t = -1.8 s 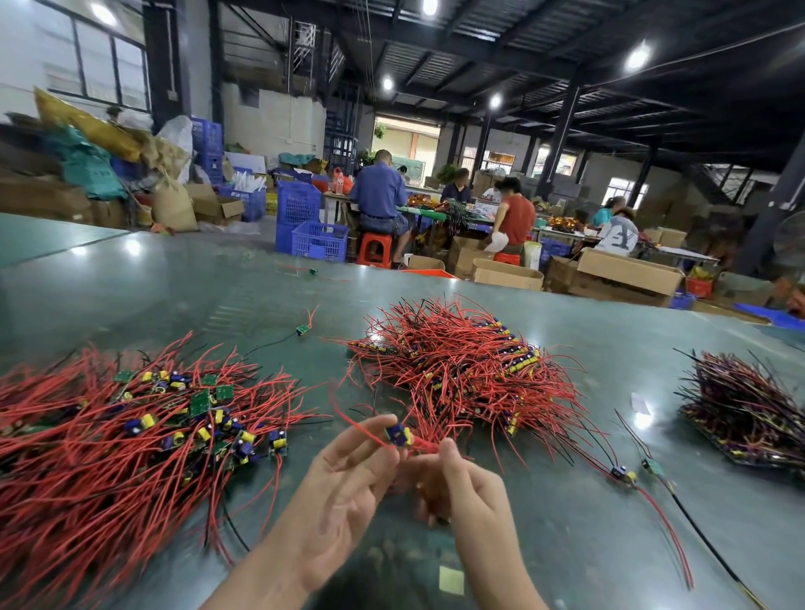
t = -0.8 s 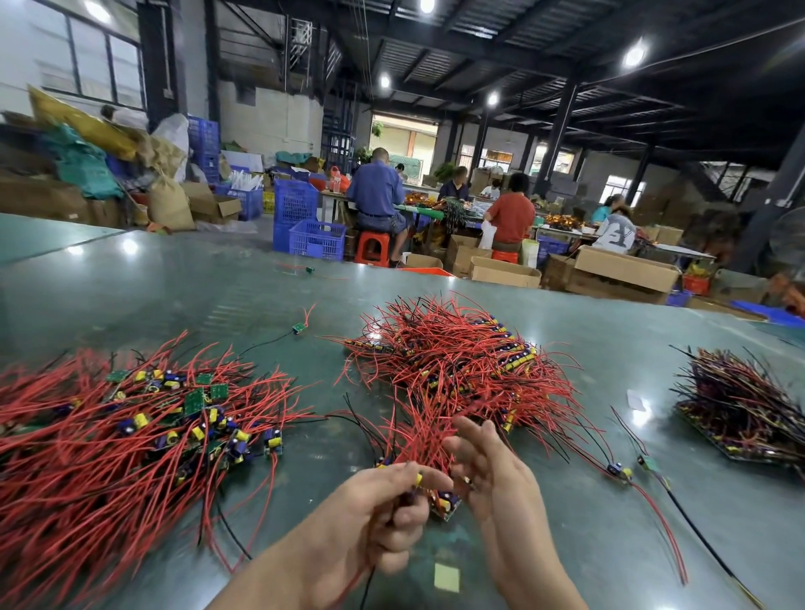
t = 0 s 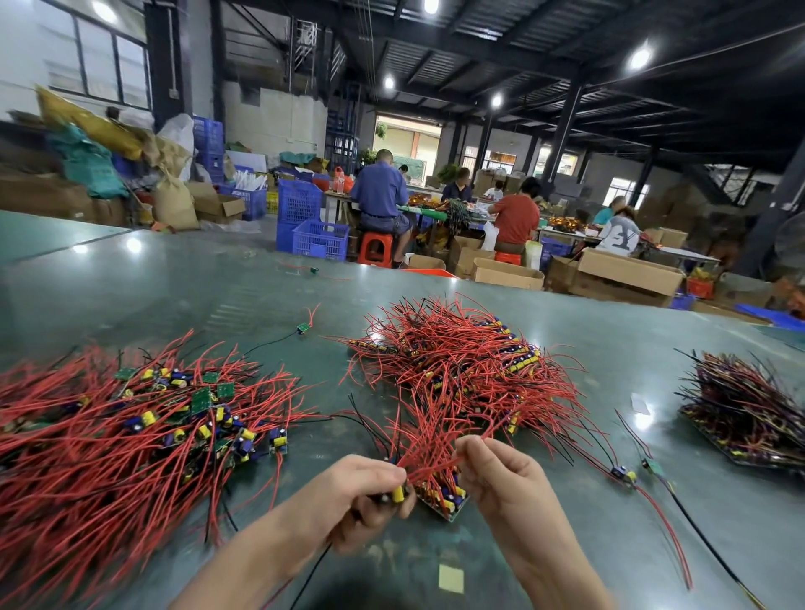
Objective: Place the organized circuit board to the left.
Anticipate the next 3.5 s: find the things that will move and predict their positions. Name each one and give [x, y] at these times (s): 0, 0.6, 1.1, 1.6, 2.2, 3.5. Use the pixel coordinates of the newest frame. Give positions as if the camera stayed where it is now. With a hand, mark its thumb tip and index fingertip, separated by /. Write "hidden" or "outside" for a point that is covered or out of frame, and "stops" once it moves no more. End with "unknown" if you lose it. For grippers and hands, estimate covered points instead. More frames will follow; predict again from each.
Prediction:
small circuit board with red and black wires: [394, 494] [390, 506] [391, 499] [411, 498] [405, 479] hidden
strip of joined wired circuit boards: [391, 460] [391, 460] [391, 460] [391, 460] hidden [352, 442]
left hand: [408, 473]/[409, 513] [416, 487]/[423, 518] [440, 496]/[451, 482] [439, 492]/[439, 532] [425, 469]/[413, 521] [355, 446]/[348, 438]
right hand: [467, 446]/[445, 447] [485, 428]/[480, 424] [494, 428]/[501, 419] [504, 427]/[503, 427] [501, 429]/[497, 436] [437, 463]/[425, 451]

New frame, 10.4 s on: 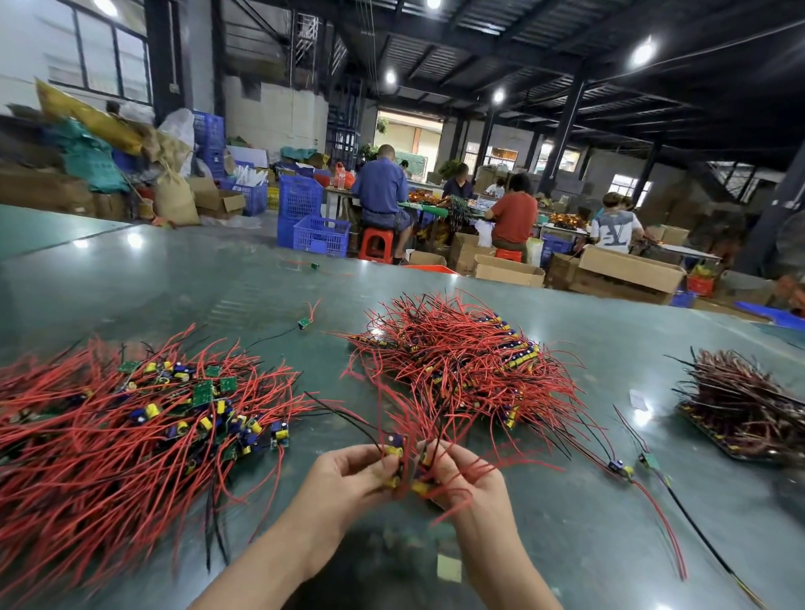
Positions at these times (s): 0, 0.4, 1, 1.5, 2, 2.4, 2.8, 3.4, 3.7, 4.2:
small circuit board with red and black wires: hidden [450, 441] [409, 433] [416, 458] [422, 469] [448, 443] [417, 460] [422, 488] [417, 478] [418, 472]
small circuit board with red and black wires: hidden hidden hidden hidden hidden [393, 459] [393, 481] stops

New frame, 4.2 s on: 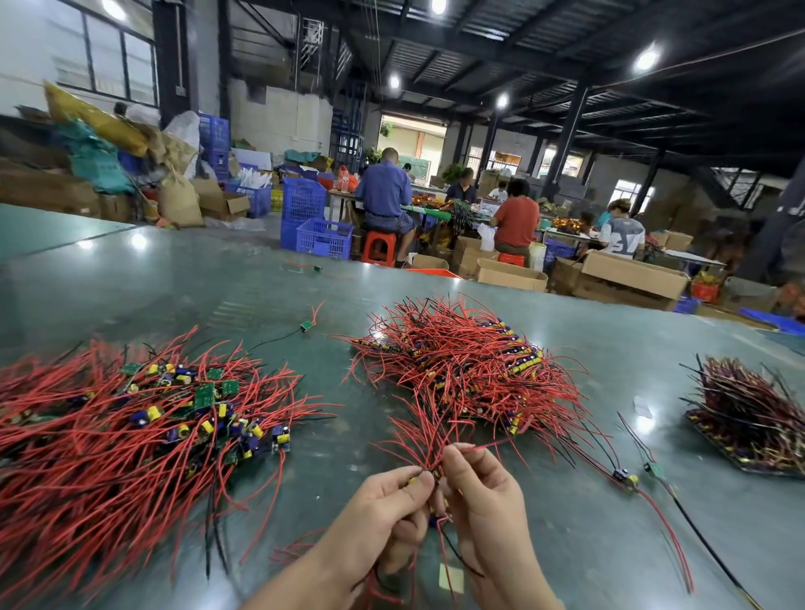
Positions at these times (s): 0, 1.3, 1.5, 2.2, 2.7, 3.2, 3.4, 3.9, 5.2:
small circuit board with red and black wires: [421, 479] [393, 474] [393, 476] [383, 474] [379, 479] [362, 419] [339, 397] [406, 443] [414, 477]
left hand: [435, 474]/[437, 507] [410, 475]/[401, 504] [412, 481]/[402, 507] [402, 479]/[392, 501] [396, 487]/[382, 506] [357, 414]/[392, 420] [336, 404]/[360, 388] [427, 484]/[417, 427] [433, 472]/[431, 498]
right hand: [440, 456]/[443, 458] [495, 436]/[502, 458] [495, 433]/[508, 462] [502, 431]/[505, 449] [503, 432]/[502, 453] [531, 419]/[511, 421] [485, 435]/[460, 447] [439, 437]/[410, 452] [458, 440]/[450, 446]

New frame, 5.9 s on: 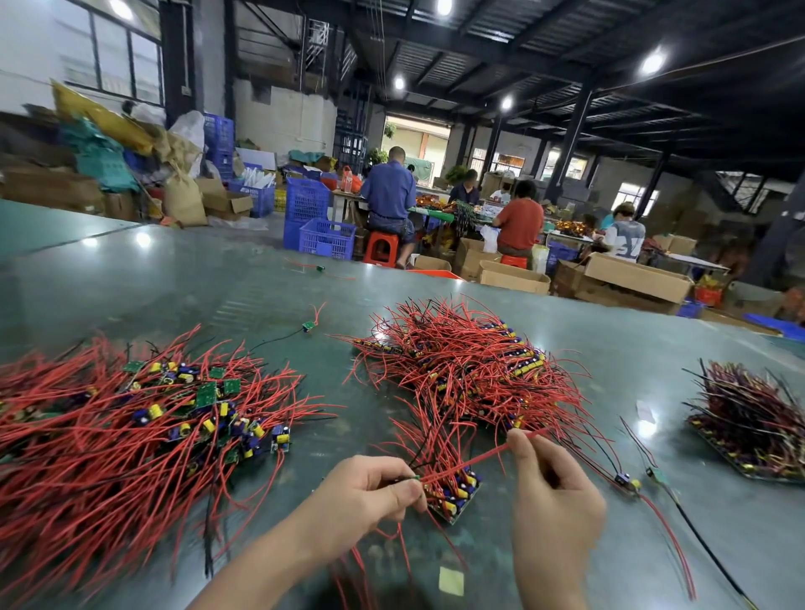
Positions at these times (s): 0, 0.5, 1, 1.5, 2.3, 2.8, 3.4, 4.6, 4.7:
strip of joined wired circuit boards: [349, 493] [349, 493] [349, 493] [349, 493] [384, 432] [415, 467] [419, 475] hidden hidden
small circuit board with red and black wires: [409, 482] [396, 479] [392, 477] hidden hidden hidden hidden hidden hidden
left hand: [420, 481]/[423, 510] [416, 477]/[416, 503] [410, 476]/[410, 501] [263, 408]/[271, 359] [376, 454]/[378, 433] [413, 491]/[411, 473] [416, 490]/[420, 489] [419, 506]/[435, 491] [413, 500]/[432, 492]
right hand: [510, 431]/[512, 437] [512, 433]/[510, 433] [507, 433]/[500, 431] [505, 442]/[505, 424] [458, 462]/[451, 447] [423, 475]/[418, 466] [429, 477]/[415, 475] [410, 480]/[409, 467] [420, 471]/[418, 469]

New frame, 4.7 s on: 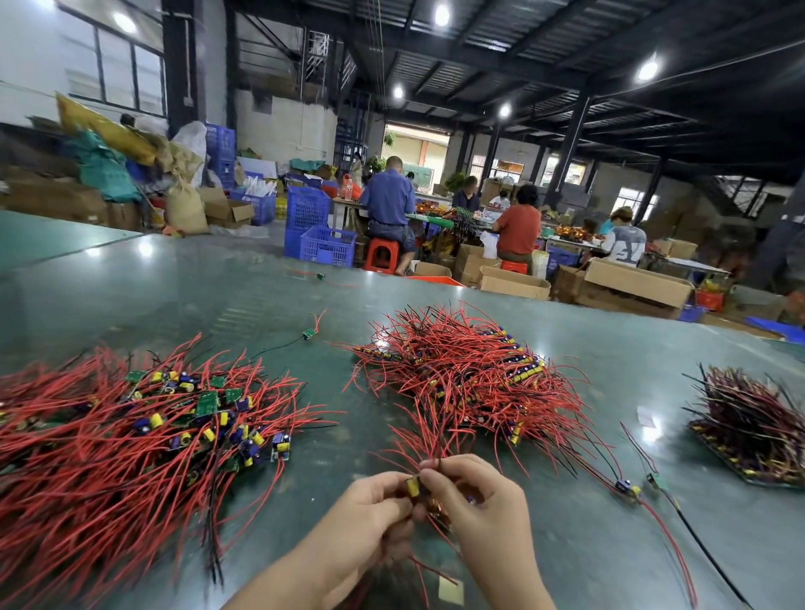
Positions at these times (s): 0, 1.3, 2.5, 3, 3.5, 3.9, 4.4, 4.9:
small circuit board with red and black wires: [414, 487] [431, 493] [411, 480] [353, 425] [347, 444] [408, 477] [430, 484] [433, 500]
left hand: [412, 508]/[431, 499] [435, 495]/[422, 512] [418, 482]/[405, 500] [357, 427]/[370, 438] [363, 441]/[365, 432] [403, 458]/[427, 433] [430, 502]/[448, 508] [427, 502]/[443, 515]
right hand: [419, 479]/[417, 476] [468, 454]/[466, 446] [518, 442]/[512, 440] [554, 440]/[551, 433] [464, 459]/[441, 482] [418, 462]/[401, 468] [439, 463]/[430, 465] [445, 467]/[439, 470]

